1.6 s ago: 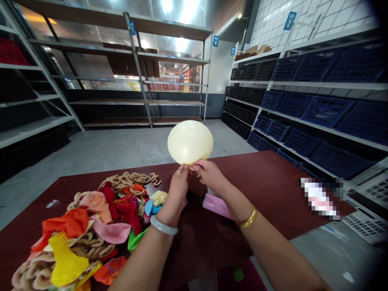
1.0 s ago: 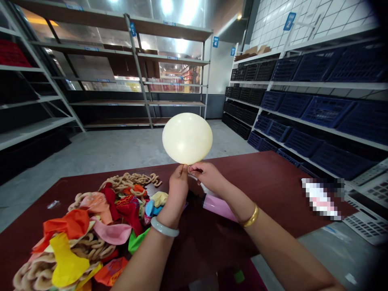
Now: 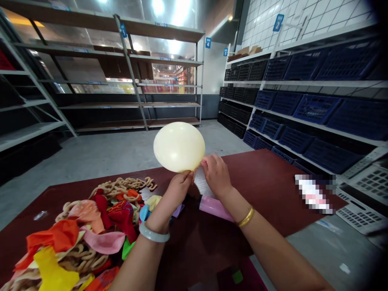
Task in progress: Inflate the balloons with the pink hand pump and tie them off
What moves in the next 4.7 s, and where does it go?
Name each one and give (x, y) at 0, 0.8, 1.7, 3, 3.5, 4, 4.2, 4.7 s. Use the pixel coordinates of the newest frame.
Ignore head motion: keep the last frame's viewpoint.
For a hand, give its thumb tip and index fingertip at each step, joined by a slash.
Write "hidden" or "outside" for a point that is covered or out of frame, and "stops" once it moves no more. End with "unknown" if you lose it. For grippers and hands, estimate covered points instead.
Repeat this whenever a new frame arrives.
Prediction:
pale yellow inflated balloon: (179, 147) (192, 152) (183, 146) hidden hidden (209, 158) stops
pink hand pump: (213, 208) (213, 208) (222, 197) (211, 197) (197, 152) (191, 161) (193, 166) (190, 181)
lavender balloon: (178, 210) (178, 210) (178, 210) (189, 195) (188, 167) (181, 173) (144, 166) (128, 170)
tan elastic band: (198, 166) (191, 176) (181, 152) hidden hidden hidden hidden hidden
left hand: (194, 173)/(192, 183) (185, 169)/(188, 175) (180, 147)/(179, 154) (195, 183)/(188, 180) (186, 165)/(187, 170) (179, 168)/(180, 171) (142, 166)/(144, 164) (126, 169)/(129, 168)
right hand: (203, 161)/(203, 164) (214, 207)/(213, 187) (231, 209)/(229, 193) (216, 208)/(200, 198) (201, 160)/(193, 162) (198, 168)/(192, 169) (201, 174)/(196, 171) (200, 187)/(196, 185)

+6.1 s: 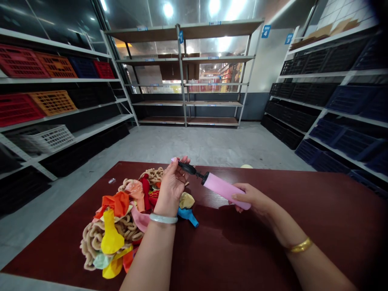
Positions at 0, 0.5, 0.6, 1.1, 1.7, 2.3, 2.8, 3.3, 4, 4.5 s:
pink hand pump: (222, 188) (218, 189) (218, 190) (212, 186) (210, 188) (214, 187) (213, 187) (214, 186) stops
lavender balloon: (175, 160) (169, 153) (170, 153) (163, 156) (158, 159) (158, 154) (164, 160) (164, 159) (166, 158) (162, 160)
left hand: (177, 159)/(178, 160) (173, 157)/(172, 155) (172, 158)/(173, 156) (167, 158)/(166, 158) (159, 155)/(166, 158) (176, 159)/(178, 163) (167, 157)/(171, 157) (167, 155)/(177, 151) (179, 156)/(182, 157) (172, 156)/(176, 155)
right hand: (230, 197)/(228, 195) (228, 197)/(222, 198) (226, 197)/(221, 197) (220, 200)/(219, 184) (219, 201)/(218, 184) (224, 200)/(219, 178) (222, 200)/(217, 178) (222, 198)/(218, 177) stops

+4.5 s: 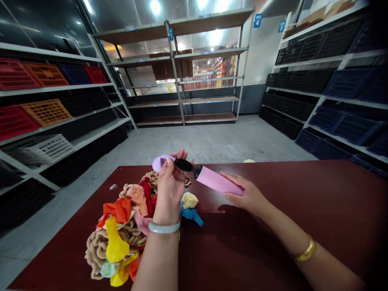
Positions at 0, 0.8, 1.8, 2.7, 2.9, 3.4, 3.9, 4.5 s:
pink hand pump: (216, 182) (235, 163) (232, 170) (228, 171) (229, 171) (237, 170) (239, 169) (225, 174)
lavender balloon: (160, 162) (152, 135) (148, 155) (157, 153) (160, 157) (141, 153) (131, 155) (154, 156)
left hand: (170, 158)/(175, 156) (178, 139)/(182, 140) (172, 156)/(175, 158) (181, 157)/(185, 159) (182, 157)/(185, 159) (169, 156)/(173, 158) (162, 158)/(166, 159) (180, 156)/(183, 159)
right hand: (225, 195)/(221, 174) (257, 165)/(255, 164) (250, 167)/(250, 167) (248, 168)/(248, 169) (248, 169)/(247, 169) (256, 164)/(256, 167) (258, 165)/(256, 167) (243, 174)/(244, 173)

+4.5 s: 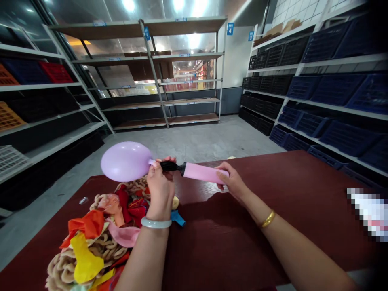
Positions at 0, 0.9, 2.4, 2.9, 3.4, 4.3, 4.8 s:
pink hand pump: (202, 173) (216, 162) (198, 186) (204, 194) (203, 187) (208, 187) (212, 192)
lavender balloon: (127, 162) (124, 148) (155, 135) (78, 169) (130, 137) (139, 139) (71, 176)
left hand: (157, 159)/(160, 162) (152, 156)/(158, 158) (160, 158)/(165, 161) (129, 160)/(134, 163) (162, 159)/(168, 162) (166, 161)/(171, 164) (126, 160)/(132, 165)
right hand: (218, 170)/(219, 169) (234, 168)/(236, 159) (203, 195)/(197, 177) (212, 199)/(200, 190) (210, 192)/(200, 181) (215, 191)/(204, 185) (222, 195)/(210, 192)

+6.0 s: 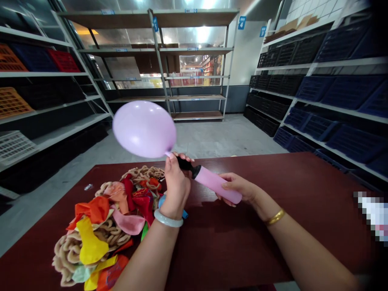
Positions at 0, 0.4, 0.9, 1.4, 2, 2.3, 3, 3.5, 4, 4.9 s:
pink hand pump: (213, 182) (212, 185) (222, 170) (224, 174) (211, 175) (226, 173) (215, 174) (219, 176) (211, 176) (220, 186)
lavender balloon: (144, 129) (90, 136) (107, 139) (65, 156) (149, 130) (57, 175) (143, 133) (28, 182) (146, 130) (157, 137)
left hand: (170, 152)/(174, 156) (139, 149)/(142, 155) (157, 152)/(162, 155) (129, 151)/(134, 154) (158, 151)/(162, 155) (127, 150)/(133, 154) (157, 151)/(161, 156) (132, 151)/(138, 156) (155, 152)/(158, 157) (177, 154)/(179, 159)
right hand: (222, 187)/(211, 184) (219, 194)/(206, 180) (221, 171)/(217, 165) (228, 178)/(219, 169) (218, 178)/(210, 169) (231, 175)/(221, 167) (220, 176)/(211, 169) (227, 176)/(217, 171) (219, 178)/(209, 171) (212, 198)/(204, 185)

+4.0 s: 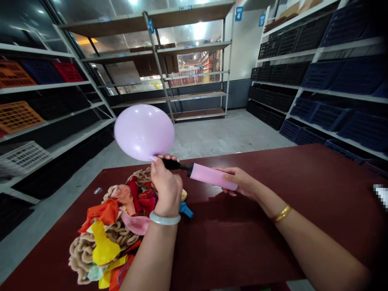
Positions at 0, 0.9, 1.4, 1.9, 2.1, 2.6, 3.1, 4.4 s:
pink hand pump: (208, 175) (218, 185) (251, 194) (234, 183) (247, 190) (240, 192) (234, 193) (234, 193)
lavender balloon: (144, 133) (156, 138) (159, 133) (116, 117) (98, 148) (100, 129) (66, 131) (174, 132)
tan elastic band: hidden hidden hidden hidden hidden hidden (174, 170) (194, 161)
left hand: (155, 154)/(159, 158) (177, 154)/(180, 159) (198, 158)/(200, 162) (166, 154)/(168, 158) (166, 153)/(169, 157) (145, 153)/(148, 157) (144, 152)/(148, 156) (186, 158)/(183, 162)
right hand: (221, 176)/(211, 169) (215, 196)/(207, 183) (213, 182)/(213, 180) (216, 182)/(218, 181) (218, 183)/(220, 181) (210, 189)/(219, 184) (172, 170)/(178, 169) (201, 151)/(200, 153)

